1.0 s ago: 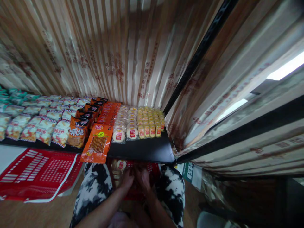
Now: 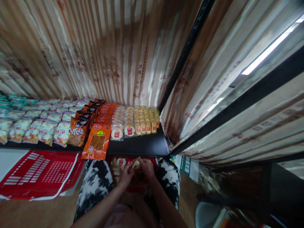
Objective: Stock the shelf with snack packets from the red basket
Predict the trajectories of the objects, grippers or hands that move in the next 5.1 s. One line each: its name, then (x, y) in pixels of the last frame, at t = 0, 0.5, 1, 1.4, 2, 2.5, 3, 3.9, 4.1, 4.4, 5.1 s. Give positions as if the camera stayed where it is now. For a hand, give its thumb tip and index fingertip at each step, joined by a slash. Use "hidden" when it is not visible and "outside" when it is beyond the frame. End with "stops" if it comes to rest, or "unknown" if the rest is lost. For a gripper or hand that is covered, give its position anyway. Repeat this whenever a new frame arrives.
small yellow snack packet with red label: (136, 165) (136, 166) (136, 164) (136, 164) (138, 163) (142, 158) (148, 152) (156, 146) (159, 144) (161, 143) (160, 136)
left hand: (136, 171)/(134, 165) (134, 167)/(133, 164) (131, 162)/(133, 162) (133, 158)/(133, 163) (135, 155)/(136, 161) (138, 149)/(140, 159) (148, 150)/(147, 154) (153, 144)/(153, 144) (151, 141)/(154, 139) (151, 141)/(155, 134) (154, 138)/(158, 131)
right hand: (139, 157)/(138, 165) (141, 157)/(139, 166) (143, 159)/(141, 163) (142, 159)/(139, 159) (138, 166)/(137, 159) (144, 161)/(142, 155) (151, 154)/(149, 148) (155, 149)/(157, 143) (157, 147)/(161, 142) (159, 146)/(163, 141) (159, 138)/(163, 134)

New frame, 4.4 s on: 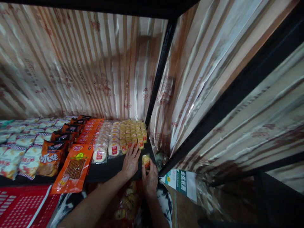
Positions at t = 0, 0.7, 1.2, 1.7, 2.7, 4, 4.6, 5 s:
small yellow snack packet with red label: (146, 161) (146, 152) (147, 144) (147, 140) (145, 142) stops
left hand: (136, 160)/(141, 151) (140, 155)/(143, 147) (139, 156)/(144, 147) (139, 156)/(143, 147) stops
right hand: (144, 166)/(149, 158) (145, 155)/(149, 150) (146, 146)/(150, 142) (146, 142)/(149, 140) (146, 146)/(146, 140) (147, 148)/(144, 142) stops

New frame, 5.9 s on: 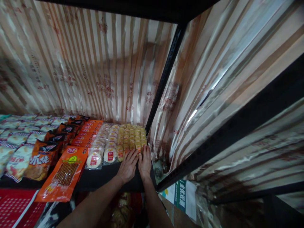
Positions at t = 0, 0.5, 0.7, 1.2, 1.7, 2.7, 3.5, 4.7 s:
left hand: (134, 165)/(140, 156) (123, 172)/(126, 161) (123, 169)/(125, 156) (122, 167)/(126, 155) (124, 165)/(129, 156) (129, 165)/(131, 155) (129, 165)/(131, 155) (124, 176)/(132, 167)

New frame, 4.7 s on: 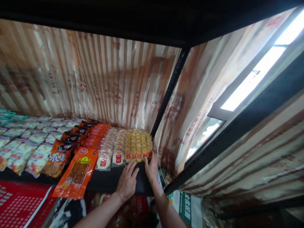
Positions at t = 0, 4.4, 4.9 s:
right hand: (146, 157)/(152, 151) (111, 212)/(112, 208) (110, 218)/(112, 211)

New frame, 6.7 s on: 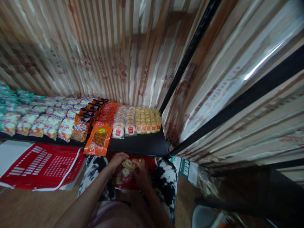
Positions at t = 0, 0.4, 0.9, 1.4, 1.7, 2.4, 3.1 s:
small yellow snack packet with red label: (129, 165) (130, 164) (131, 162) (133, 160) (134, 160) (135, 163) (139, 162)
left hand: (126, 159)/(129, 158) (127, 157)/(129, 156) (129, 154)/(131, 153) (130, 153)/(131, 153) (131, 153)/(131, 154) (131, 158)/(133, 153) (135, 162)/(135, 159)
right hand: (133, 170)/(132, 162) (133, 169)/(133, 161) (134, 167)/(133, 161) (136, 164)/(134, 162) (138, 163)/(134, 167) (143, 161)/(139, 168) (145, 155)/(144, 154)

